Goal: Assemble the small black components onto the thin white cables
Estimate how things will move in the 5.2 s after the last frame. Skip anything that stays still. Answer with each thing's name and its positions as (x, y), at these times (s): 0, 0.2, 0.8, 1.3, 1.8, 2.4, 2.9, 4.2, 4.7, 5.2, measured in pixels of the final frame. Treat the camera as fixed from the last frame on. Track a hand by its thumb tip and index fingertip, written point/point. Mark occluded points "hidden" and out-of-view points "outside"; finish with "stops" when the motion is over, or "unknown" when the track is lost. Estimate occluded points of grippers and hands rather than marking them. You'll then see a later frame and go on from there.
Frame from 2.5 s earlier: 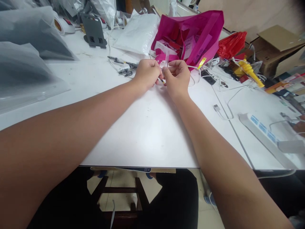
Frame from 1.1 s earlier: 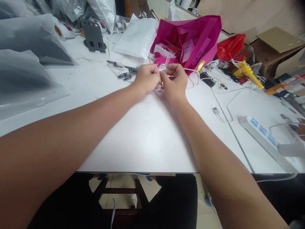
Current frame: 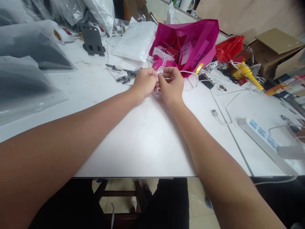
clear plastic sleeve: (163, 66) (162, 66) (143, 57) (146, 63) (149, 65) (149, 66) (150, 68) stops
left hand: (156, 82)/(156, 82) (157, 78)/(155, 79) (149, 58)/(149, 69) (151, 66)/(152, 65) (153, 68)/(154, 69) (154, 71)/(155, 73) (154, 72)/(155, 74) (153, 74)/(153, 74) (153, 75)/(155, 75) (154, 75)/(156, 76)
right hand: (157, 72)/(160, 69) (157, 72)/(160, 69) (173, 74)/(168, 74) (170, 84)/(168, 80) (167, 84)/(162, 79) (165, 81)/(159, 80) (166, 82)/(162, 84) (165, 86)/(162, 87) (171, 87)/(164, 86) (168, 88)/(162, 87)

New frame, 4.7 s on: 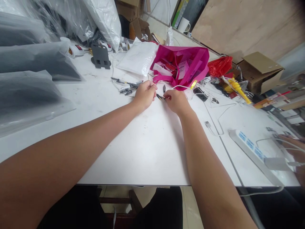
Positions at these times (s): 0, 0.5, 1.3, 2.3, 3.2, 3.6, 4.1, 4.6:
thin black pen refill: (160, 97) (160, 97) (159, 96) (167, 111) hidden hidden hidden (165, 101)
clear plastic sleeve: (152, 84) (152, 84) (154, 85) (161, 95) (166, 106) (165, 105) (163, 103) (162, 101)
left hand: (154, 89)/(156, 90) (155, 89)/(156, 90) (156, 89)/(157, 91) (162, 95)/(161, 99) (164, 108)/(162, 110) (163, 108)/(160, 108) (164, 108)/(160, 107) (162, 104)/(160, 103)
right hand: (170, 99)/(163, 98) (167, 100)/(161, 99) (164, 97)/(160, 100) (166, 106)/(168, 109) (179, 99)/(177, 93) (177, 101)/(176, 96) (167, 101)/(169, 96) (165, 101)/(168, 97)

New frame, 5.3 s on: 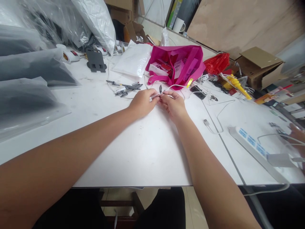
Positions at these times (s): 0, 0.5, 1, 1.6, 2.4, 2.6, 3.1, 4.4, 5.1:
thin black pen refill: (156, 97) (155, 95) hidden hidden hidden (155, 96) (151, 105) (152, 97) (158, 102)
clear plastic sleeve: (153, 97) (153, 96) (155, 92) (158, 89) (158, 86) (158, 85) (159, 85) (148, 76) hidden
left hand: (158, 99)/(158, 99) (157, 99)/(156, 97) (156, 92)/(154, 91) (162, 87)/(158, 92) (160, 78)/(155, 100) (158, 73)/(159, 96) (157, 70)/(157, 96) (153, 68)/(151, 90) (154, 80)/(149, 93)
right hand: (161, 95)/(164, 93) (158, 95)/(159, 95) (155, 95)/(155, 90) (161, 91)/(162, 89) (159, 86)/(161, 88) (158, 87)/(159, 88) (163, 84)/(160, 89) (159, 97)/(158, 100) (162, 112)/(167, 111)

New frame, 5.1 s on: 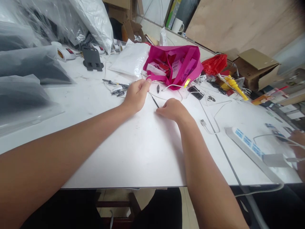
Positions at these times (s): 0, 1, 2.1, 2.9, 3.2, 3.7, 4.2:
thin black pen refill: (155, 102) (154, 95) (151, 93) (156, 94) (160, 92) (166, 88) (160, 83)
left hand: (150, 79)/(146, 92) (149, 80)/(144, 90) (151, 83)/(149, 88) (157, 89)/(158, 94) (155, 90)/(157, 94) (161, 91)/(160, 103) (158, 88)/(155, 97)
right hand: (159, 112)/(164, 112) (157, 107)/(160, 109) (154, 103)/(153, 101) (155, 93)/(155, 86) (164, 85)/(166, 79) (174, 79)/(174, 75) (157, 86)/(162, 83)

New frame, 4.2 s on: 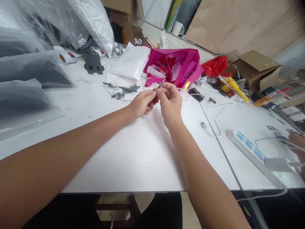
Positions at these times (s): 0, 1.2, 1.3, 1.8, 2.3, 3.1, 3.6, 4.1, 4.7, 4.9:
thin black pen refill: (160, 86) (159, 91) (158, 91) (150, 83) (150, 85) (161, 96) (160, 97) (157, 96) hidden hidden
pen barrel with dark grip: (157, 91) (157, 91) (157, 91) (157, 91) (163, 89) (174, 86) (170, 88) (162, 92) (161, 95) (157, 99)
left hand: (158, 91)/(154, 100) (160, 94)/(157, 101) (159, 94)/(156, 100) (152, 89)/(150, 94) (152, 89)/(150, 95) (163, 100)/(158, 107) (162, 100)/(157, 107) (160, 97)/(157, 106) (158, 95)/(157, 103) (158, 95)/(157, 103)
right hand: (157, 89)/(162, 86) (160, 84)/(161, 91) (159, 85)/(160, 92) (159, 94)/(161, 89) (160, 90)/(164, 90) (186, 74)/(178, 83) (178, 74)/(172, 84) (164, 78)/(161, 91) (154, 86)/(163, 100) (160, 83)/(160, 94)

